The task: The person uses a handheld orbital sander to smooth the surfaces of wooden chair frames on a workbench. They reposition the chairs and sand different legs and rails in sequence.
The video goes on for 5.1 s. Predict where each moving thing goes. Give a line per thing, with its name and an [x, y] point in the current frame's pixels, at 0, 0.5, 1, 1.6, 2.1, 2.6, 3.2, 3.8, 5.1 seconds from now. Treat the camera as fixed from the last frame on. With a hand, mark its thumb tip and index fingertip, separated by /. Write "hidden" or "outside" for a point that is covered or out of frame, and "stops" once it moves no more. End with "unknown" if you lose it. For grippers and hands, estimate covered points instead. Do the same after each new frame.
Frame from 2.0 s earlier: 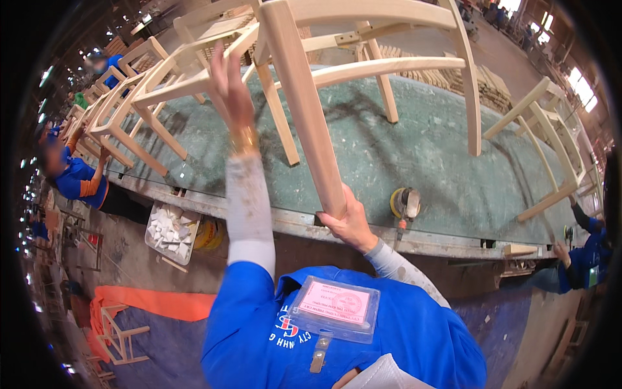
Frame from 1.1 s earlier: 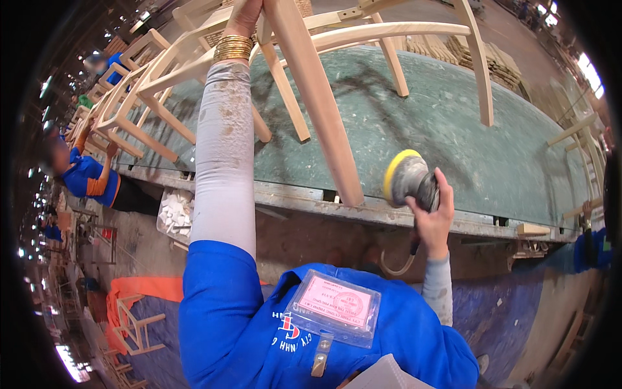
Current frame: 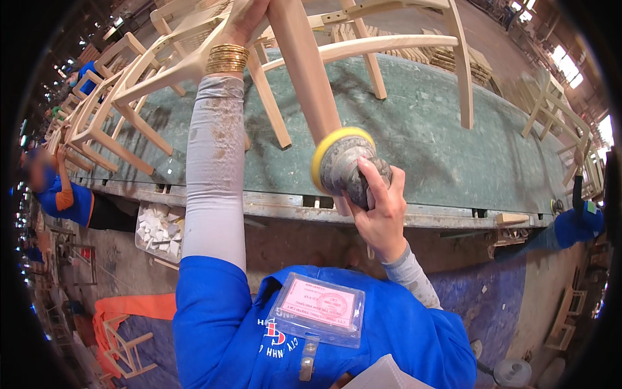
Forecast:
wooden chair frame: [342, 49] [352, 46] [352, 42] [353, 42] [359, 40] [354, 37] [361, 47] [380, 38] [427, 27]
orbital sander with yellow pad: [350, 165] [361, 171] [362, 179] [364, 152] [393, 207] [419, 188] [419, 181] stops
left hand: outside outside outside outside outside outside [269, 74]/[259, 70] [307, 96]/[303, 97] [363, 48]/[348, 40]
right hand: [353, 199]/[362, 161] [360, 199]/[372, 162] [366, 212]/[374, 176] [360, 184]/[372, 141] [395, 220]/[414, 185] [418, 188]/[431, 167] [342, 186]/[370, 149] [468, 165]/[474, 163] [413, 186]/[426, 166]

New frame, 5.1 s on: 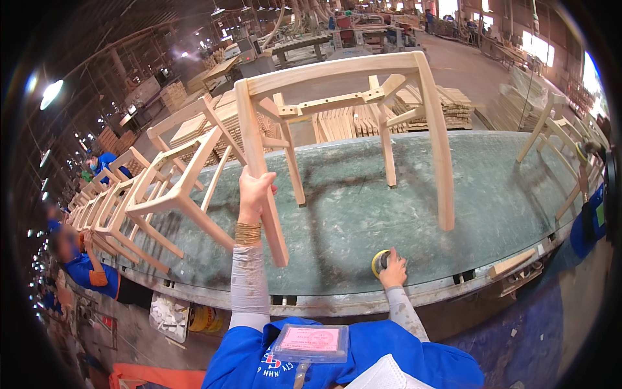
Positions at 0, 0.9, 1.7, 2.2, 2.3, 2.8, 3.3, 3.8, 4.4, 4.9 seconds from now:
orbital sander with yellow pad: [385, 264] [381, 98] [380, 99] [397, 67] [391, 68] [380, 73] [365, 98] [359, 113] [367, 99] [324, 104]
left hand: [273, 173]/[263, 167] [280, 184]/[271, 177] [280, 191]/[271, 183] [279, 193]/[270, 186] [280, 193]/[271, 186] [280, 193]/[271, 187] [280, 195]/[271, 188] [281, 195]/[272, 189] [281, 201]/[272, 192] [279, 202]/[270, 192]
right hand: [383, 269]/[393, 246] [403, 105]/[413, 70] [412, 103]/[418, 66] [426, 74]/[433, 39] [419, 70]/[425, 35] [413, 76]/[421, 41] [406, 107]/[413, 69] [407, 121]/[411, 81] [410, 110]/[416, 70] [368, 118]/[371, 76]

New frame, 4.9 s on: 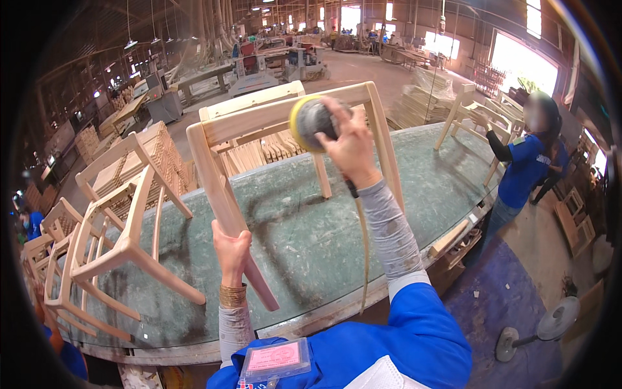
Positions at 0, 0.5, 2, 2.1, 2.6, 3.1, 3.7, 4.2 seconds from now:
wooden chair frame: [287, 151] [287, 152] [274, 169] [270, 168] [268, 170] [265, 162] [258, 159] [260, 165]
orbital sander with yellow pad: [316, 124] [336, 121] [233, 124] [232, 142] [233, 137] [245, 128] [232, 113] [234, 115]
left hand: [244, 231]/[232, 223] [246, 232]/[233, 226] [253, 233]/[237, 227] [252, 231]/[236, 224] [251, 226]/[234, 223] [237, 199]/[233, 207] [231, 192]/[233, 201] [225, 200]/[236, 205]
right hand: [322, 136]/[328, 98] [345, 130]/[355, 93] [247, 137]/[226, 101] [251, 152]/[226, 118] [250, 149]/[227, 114] [261, 149]/[233, 126] [246, 129]/[223, 102] [241, 123]/[228, 88]

